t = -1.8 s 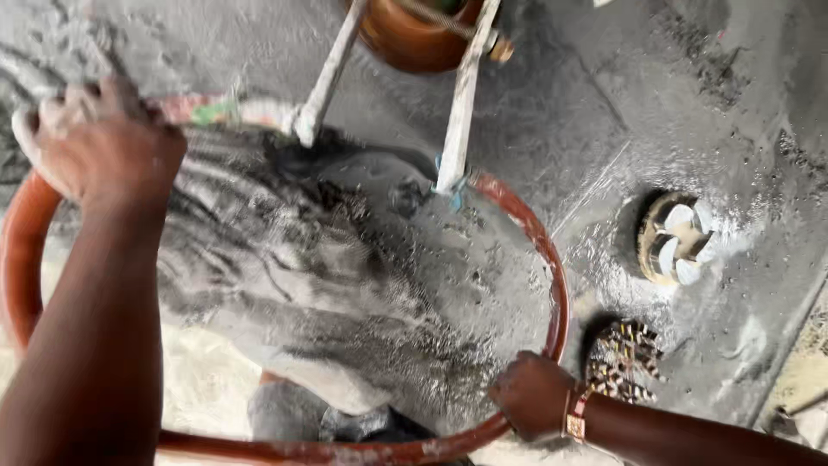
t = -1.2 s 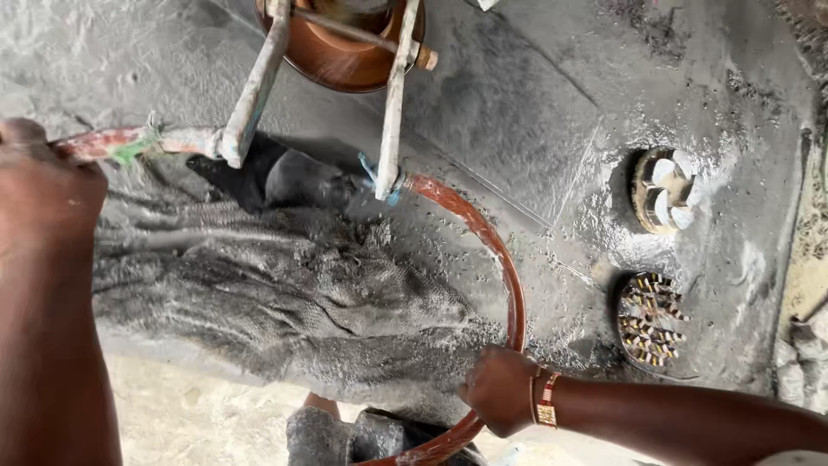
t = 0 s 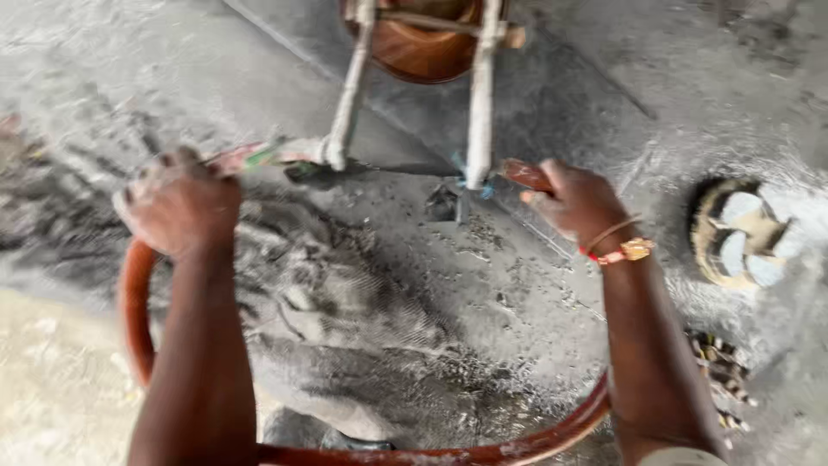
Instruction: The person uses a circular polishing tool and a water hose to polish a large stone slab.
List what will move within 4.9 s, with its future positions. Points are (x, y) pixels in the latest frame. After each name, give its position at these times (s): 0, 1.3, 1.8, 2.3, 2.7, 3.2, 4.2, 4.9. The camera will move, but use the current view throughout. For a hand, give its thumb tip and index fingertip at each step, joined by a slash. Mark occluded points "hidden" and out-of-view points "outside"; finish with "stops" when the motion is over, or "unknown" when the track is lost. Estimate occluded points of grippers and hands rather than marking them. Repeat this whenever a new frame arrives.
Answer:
stone polishing machine with red loop handle: (422, 45) (343, 16) (370, 13) (379, 17) (400, 33) (403, 36) (428, 51) (404, 100)
left hand: (211, 161)/(184, 146) (126, 126)/(108, 116) (149, 122)/(127, 116) (186, 141)/(165, 136) (194, 142)/(164, 134) (186, 142)/(167, 148) (223, 156)/(213, 153) (222, 225)/(206, 220)
right hand: (523, 196)/(544, 180) (435, 170)/(462, 181) (466, 163)/(490, 173) (483, 171)/(507, 174) (505, 186)/(526, 192) (497, 196)/(518, 198) (576, 242)/(594, 222) (558, 293)/(575, 279)

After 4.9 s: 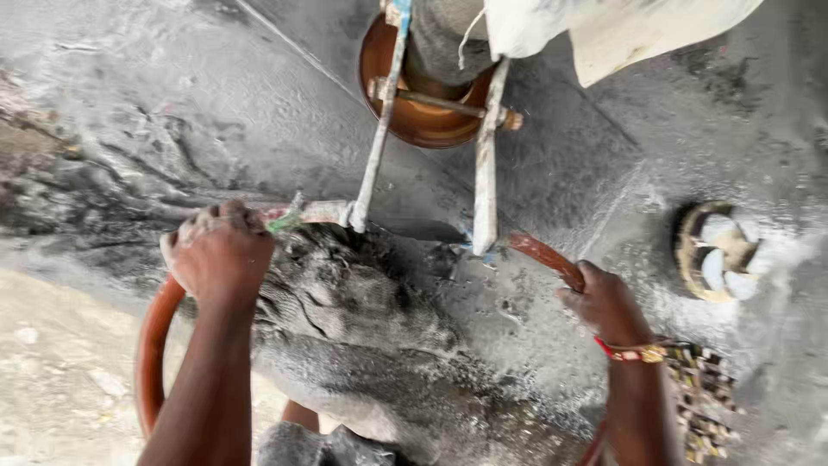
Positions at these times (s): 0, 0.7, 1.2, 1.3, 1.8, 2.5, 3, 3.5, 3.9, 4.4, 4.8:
stone polishing machine with red loop handle: (430, 109) (457, 121) (436, 108) (426, 106) (376, 76) (377, 68) (441, 91) (480, 86) (499, 104) (531, 81) (533, 45)
left hand: (259, 210)/(242, 206) (293, 230)/(277, 230) (264, 208)/(248, 212) (247, 202)/(228, 205) (144, 136)/(122, 146) (132, 129)/(116, 146) (250, 178)/(226, 185) (311, 206)/(294, 204) (337, 218)/(323, 224) (362, 203)/(339, 192) (369, 161)/(352, 154)
right hand: (560, 291)/(575, 280) (568, 270)/(569, 272) (534, 261)/(536, 255) (518, 262)/(515, 248) (441, 249)/(468, 239) (435, 243)/(458, 229) (535, 261)/(550, 248) (612, 263)/(600, 248) (639, 288)/(634, 277) (670, 260)/(658, 252) (664, 222)/(659, 216)

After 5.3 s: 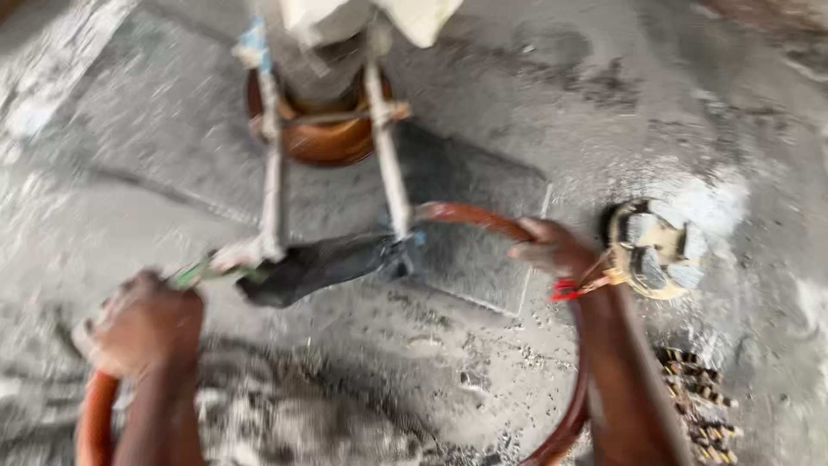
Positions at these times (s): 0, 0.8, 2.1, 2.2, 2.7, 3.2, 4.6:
stone polishing machine with red loop handle: (323, 124) (205, 83) (294, 60) (306, 68) (319, 92) (344, 96) (360, 116)
left hand: (167, 292)/(162, 300) outside (107, 213)/(81, 232) (117, 216)/(91, 238) (138, 256)/(125, 278) (160, 267)/(143, 281) (203, 291)/(175, 305)
right hand: (511, 254)/(509, 241) (344, 257)/(356, 245) (463, 215)/(468, 196) (470, 217)/(476, 197) (491, 234)/(499, 224) (509, 239)/(519, 229) (537, 249)/(543, 236)

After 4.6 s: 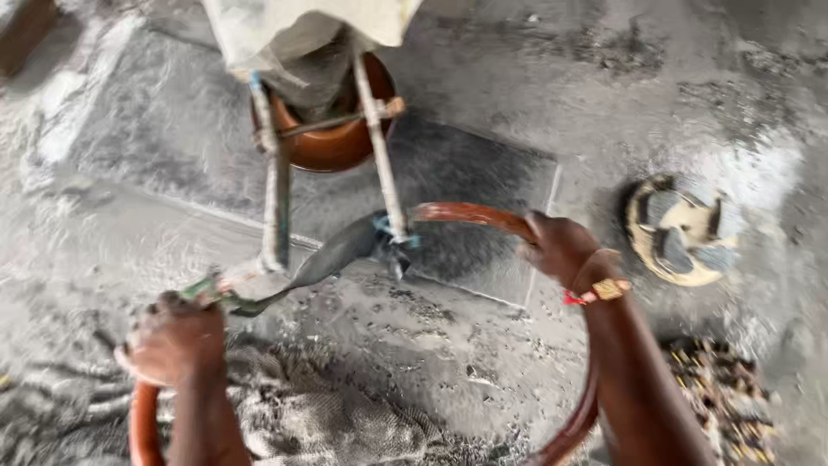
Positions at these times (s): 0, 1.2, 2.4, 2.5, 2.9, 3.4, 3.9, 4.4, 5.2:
stone polishing machine with red loop handle: (326, 129) (365, 139) (347, 132) (342, 128) (310, 122) (272, 115) (259, 117) (303, 109) (335, 133)
left hand: (199, 311)/(177, 324) (255, 321)/(223, 320) (247, 309)/(236, 307) (247, 307)/(235, 306) (203, 279)/(182, 277) (106, 274)/(85, 286) (95, 287)/(67, 271) (147, 273)/(125, 276) (186, 311)/(162, 298)
right hand: (523, 247)/(531, 234) (570, 245)/(579, 228) (560, 232)/(554, 220) (544, 223)/(533, 210) (495, 222)/(490, 210) (406, 243)/(412, 227) (389, 251)/(397, 230) (443, 235)/(448, 220) (485, 247)/(490, 235)

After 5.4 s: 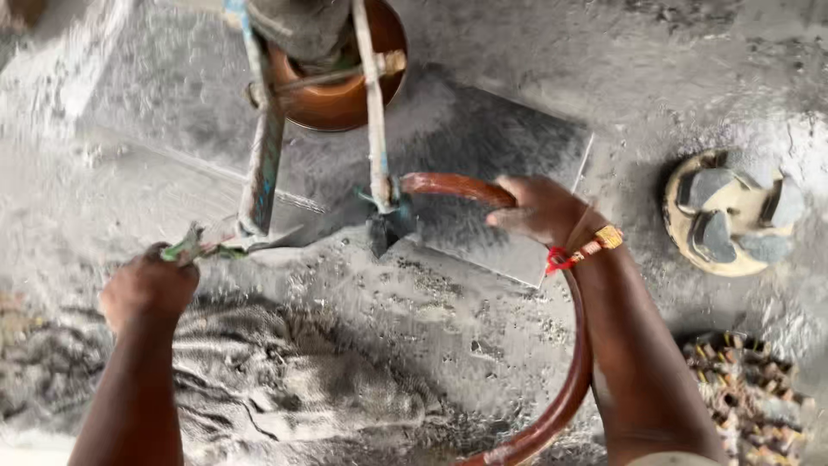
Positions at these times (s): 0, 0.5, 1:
stone polishing machine with red loop handle: (334, 85) (338, 86) (352, 78)
left hand: (183, 267)/(165, 268) (203, 268)/(185, 265) (227, 266)/(208, 281)
right hand: (490, 221)/(499, 207) (505, 226)/(510, 213) (536, 209)/(539, 196)

